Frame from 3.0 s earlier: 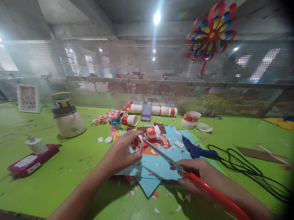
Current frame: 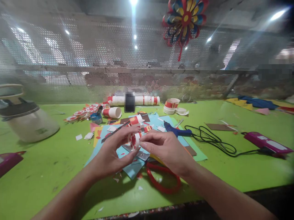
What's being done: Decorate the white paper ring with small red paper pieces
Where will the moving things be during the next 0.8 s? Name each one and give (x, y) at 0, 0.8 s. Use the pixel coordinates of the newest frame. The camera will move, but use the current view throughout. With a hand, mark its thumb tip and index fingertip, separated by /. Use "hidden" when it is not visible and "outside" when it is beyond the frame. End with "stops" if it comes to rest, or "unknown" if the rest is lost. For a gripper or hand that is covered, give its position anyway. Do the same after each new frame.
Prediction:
right hand: (140, 145)/(137, 146) (148, 144)/(144, 149)

